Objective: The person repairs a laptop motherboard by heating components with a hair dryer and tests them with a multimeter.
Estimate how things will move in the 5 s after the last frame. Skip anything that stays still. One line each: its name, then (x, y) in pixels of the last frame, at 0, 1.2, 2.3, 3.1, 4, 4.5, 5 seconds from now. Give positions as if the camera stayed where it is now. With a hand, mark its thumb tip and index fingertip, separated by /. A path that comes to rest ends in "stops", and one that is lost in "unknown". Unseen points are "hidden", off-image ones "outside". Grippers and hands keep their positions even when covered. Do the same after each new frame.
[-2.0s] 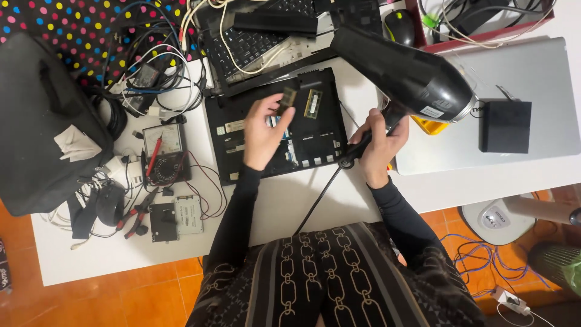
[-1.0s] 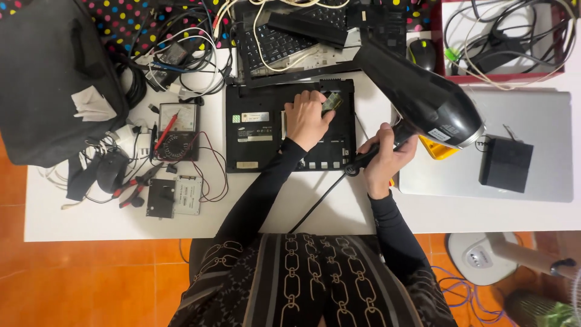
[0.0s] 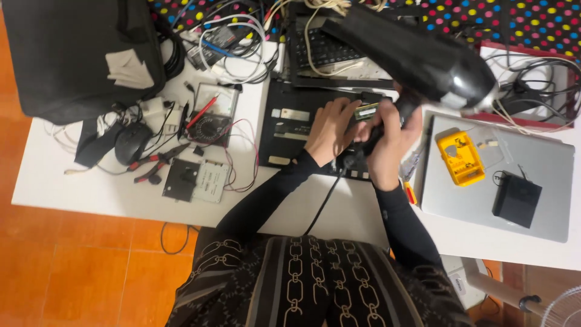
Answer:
black hair dryer: (422, 62) hidden outside stops
green RAM stick with white label: (367, 112) (378, 100) stops
red multimeter probe: (202, 112) (202, 112) hidden (531, 73) (383, 137) (418, 116) (408, 120)
black multimeter probe: hidden hidden hidden (192, 87) (371, 113) (348, 94) (347, 91)
left hand: (360, 124)/(357, 101) (218, 153)/(216, 137) (175, 138)/(165, 123) (175, 98)/(179, 86) (367, 113)/(368, 91) (356, 96)/(355, 93) (354, 93)/(353, 90)

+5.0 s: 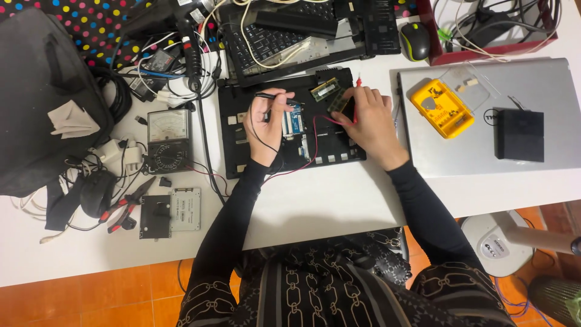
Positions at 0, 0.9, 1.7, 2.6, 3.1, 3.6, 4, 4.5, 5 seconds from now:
green RAM stick with bare chips: (340, 101) (324, 116) stops
red multimeter probe: (357, 100) (347, 112) (357, 105) (406, 102) (364, 83) (359, 84) (361, 84) (358, 85) (351, 89)
black multimeter probe: (275, 97) (292, 103) (292, 106) (294, 104) stops
left hand: (282, 97)/(282, 94) (300, 104)/(299, 99) (302, 109)/(301, 103) (303, 108)/(304, 98) (306, 107)/(305, 94) (306, 105)/(307, 100) stops
right hand: (336, 113)/(351, 94) (336, 119)/(334, 112) (340, 101)/(336, 85) (395, 92)/(394, 83) (355, 86)/(356, 79) (350, 88)/(346, 82) (352, 87)/(349, 81) (350, 89)/(347, 83) (341, 92)/(340, 89)

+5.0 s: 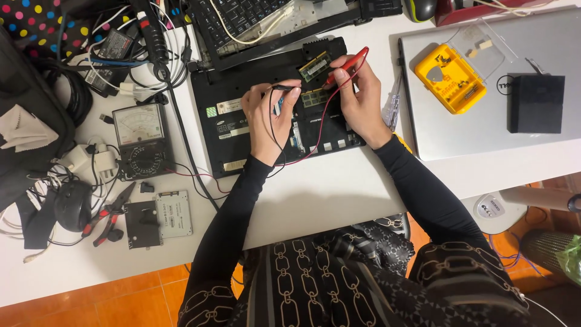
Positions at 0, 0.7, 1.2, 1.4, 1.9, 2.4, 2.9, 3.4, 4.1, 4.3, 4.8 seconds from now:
red multimeter probe: (348, 65) (343, 68) (338, 69) (338, 69) (336, 73) (336, 75) (336, 77) stops
right hand: (336, 69)/(334, 65) (332, 72)/(331, 66) (328, 73)/(328, 68) (327, 74)/(328, 69) (325, 78)/(325, 74) (325, 79)/(326, 77) (327, 81)/(328, 79) stops

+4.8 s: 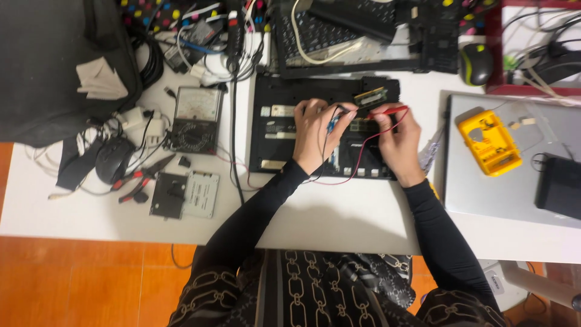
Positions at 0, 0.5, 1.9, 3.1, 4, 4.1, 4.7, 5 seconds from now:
red multimeter probe: (389, 112) (385, 104) (397, 104) (399, 106) (403, 104) (402, 104) (401, 111) (393, 109)
right hand: (378, 111)/(380, 111) (377, 107)/(376, 104) (387, 105)/(385, 104) (387, 104)/(388, 104) (391, 102)/(390, 102) (390, 102)/(390, 102) (390, 107)/(390, 107) (382, 108)/(383, 107)

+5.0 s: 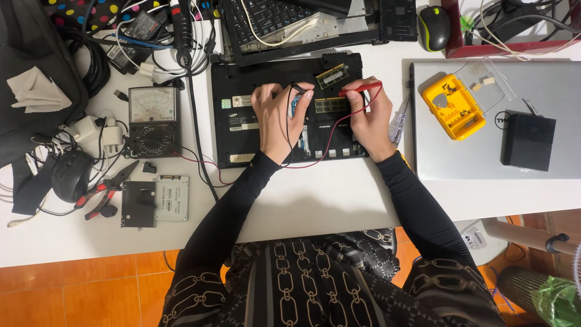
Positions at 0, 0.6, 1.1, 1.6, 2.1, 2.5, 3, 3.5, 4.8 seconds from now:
black multimeter probe: (299, 88) (300, 87) (302, 87) (301, 88) (301, 86) (301, 85) (301, 86) (281, 86) (226, 75)
left hand: (312, 94)/(311, 88) (313, 94)/(312, 88) (311, 93)/(310, 88) (312, 93)/(312, 90) (313, 93)/(313, 89) (314, 92)/(313, 87) (315, 93)/(314, 87) (297, 88)/(297, 82) (239, 70)/(241, 61)
right hand: (350, 88)/(351, 87) (346, 89)/(346, 87) (343, 92)/(342, 91) (343, 91)/(344, 90) (348, 88)/(348, 88) (350, 85)/(351, 86) (356, 86)/(356, 85) (343, 100)/(344, 88) (339, 120)/(342, 99)

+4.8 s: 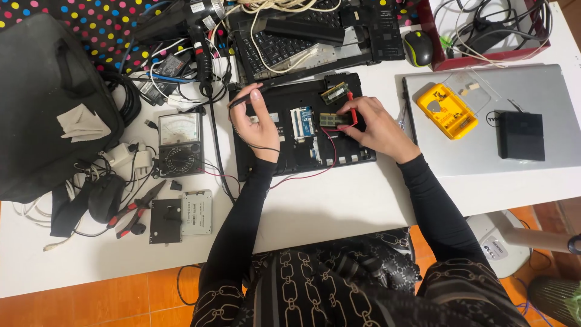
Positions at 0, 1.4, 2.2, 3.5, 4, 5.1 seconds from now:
green RAM stick with bare chips: (333, 120) (277, 44) (374, 36) (380, 42) stops
green RAM stick with white label: (335, 93) (335, 93) (335, 93) (334, 116) stops
red multimeter probe: (352, 107) (291, 35) (394, 39) (359, 106) (371, 98) (365, 102)
black multimeter probe: (245, 97) (239, 98) (238, 97) (300, 102) (309, 107) (308, 108)
left hand: (256, 92)/(257, 86) (249, 92)/(251, 85) (249, 91)/(248, 84) (307, 100)/(308, 97) (320, 109)/(320, 104) (319, 111)/(317, 106)
right hand: (342, 131)/(343, 112) (283, 48)/(289, 34) (380, 39)/(396, 33) (351, 117)/(352, 110) (368, 96)/(357, 99) (360, 99)/(352, 107)

